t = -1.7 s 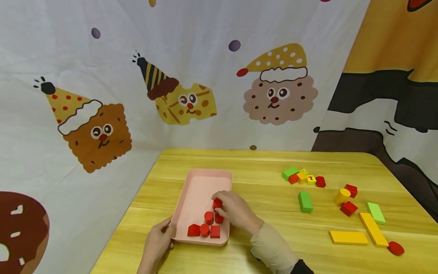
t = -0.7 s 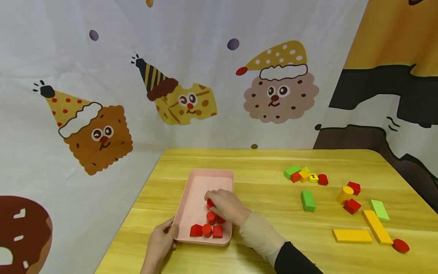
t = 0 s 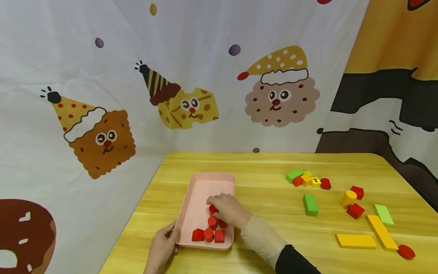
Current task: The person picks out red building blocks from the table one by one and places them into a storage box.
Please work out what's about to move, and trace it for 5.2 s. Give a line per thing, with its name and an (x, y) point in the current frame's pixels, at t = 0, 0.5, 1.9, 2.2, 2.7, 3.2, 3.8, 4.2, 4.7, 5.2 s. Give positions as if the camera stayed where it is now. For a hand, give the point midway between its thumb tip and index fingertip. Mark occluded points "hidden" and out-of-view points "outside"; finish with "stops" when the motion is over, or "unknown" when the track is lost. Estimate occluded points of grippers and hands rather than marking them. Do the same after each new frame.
right hand: (211, 212) (221, 208) (273, 202) (284, 203) (307, 201) (337, 210) (361, 217) (365, 218) (363, 213) (358, 213)

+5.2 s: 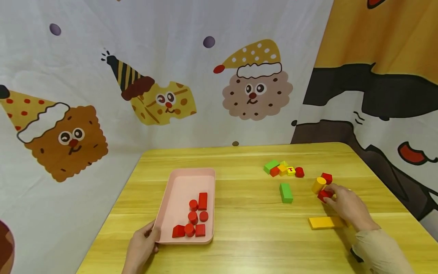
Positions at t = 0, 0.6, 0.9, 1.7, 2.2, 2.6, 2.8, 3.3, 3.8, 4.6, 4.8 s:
red cube block: (324, 196) (324, 198) (318, 196) (284, 190) (256, 194) (236, 196) (229, 198) (212, 197) (189, 202) (182, 208) (182, 209)
right hand: (327, 198) (327, 198) (320, 196) (287, 190) (259, 194) (238, 196) (230, 198) (212, 197) (190, 203) (182, 209) (181, 210)

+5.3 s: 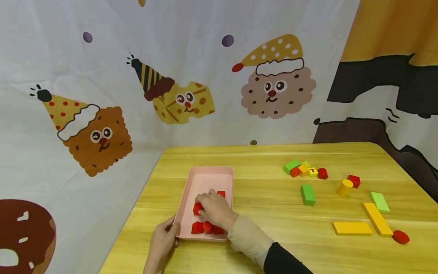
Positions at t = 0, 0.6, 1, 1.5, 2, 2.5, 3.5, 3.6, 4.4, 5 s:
right hand: (199, 209) (200, 211) (200, 211) (199, 212) (210, 202) (231, 195) (273, 181) (275, 180) (295, 170) (294, 173)

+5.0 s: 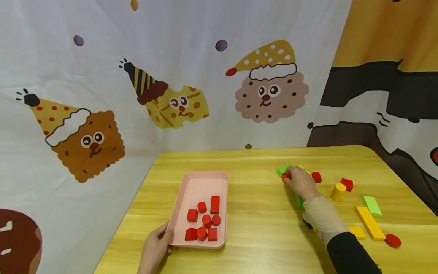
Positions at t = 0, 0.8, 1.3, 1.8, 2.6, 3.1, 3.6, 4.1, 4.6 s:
small orange-red block: (287, 177) (286, 183) (286, 184) (285, 187) (284, 191) (282, 195) (278, 197) (267, 195) (254, 194)
right hand: (288, 177) (286, 186) (286, 188) (286, 192) (284, 195) (282, 200) (276, 203) (263, 197) (250, 197)

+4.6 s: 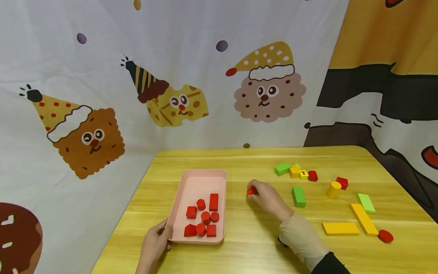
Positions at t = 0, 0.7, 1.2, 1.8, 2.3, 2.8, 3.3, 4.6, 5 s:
small orange-red block: (252, 192) (226, 189) (220, 186) stops
right hand: (249, 194) (224, 192) (218, 187) (217, 185) (217, 186) (217, 186) (216, 185) (267, 177) (283, 177)

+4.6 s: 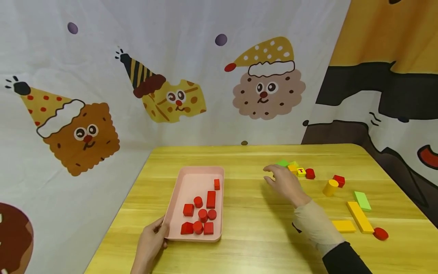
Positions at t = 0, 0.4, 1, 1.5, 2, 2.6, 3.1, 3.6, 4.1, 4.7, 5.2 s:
dark red rounded block: (310, 174) (310, 174) (310, 174) (310, 174) (308, 172) (308, 169) (305, 168) (295, 168) (285, 170) (269, 176) (257, 177)
right hand: (265, 175) (282, 175) (300, 171) (307, 170) (308, 173) (311, 171) (307, 167) (297, 169) (285, 171) (268, 177) (255, 179)

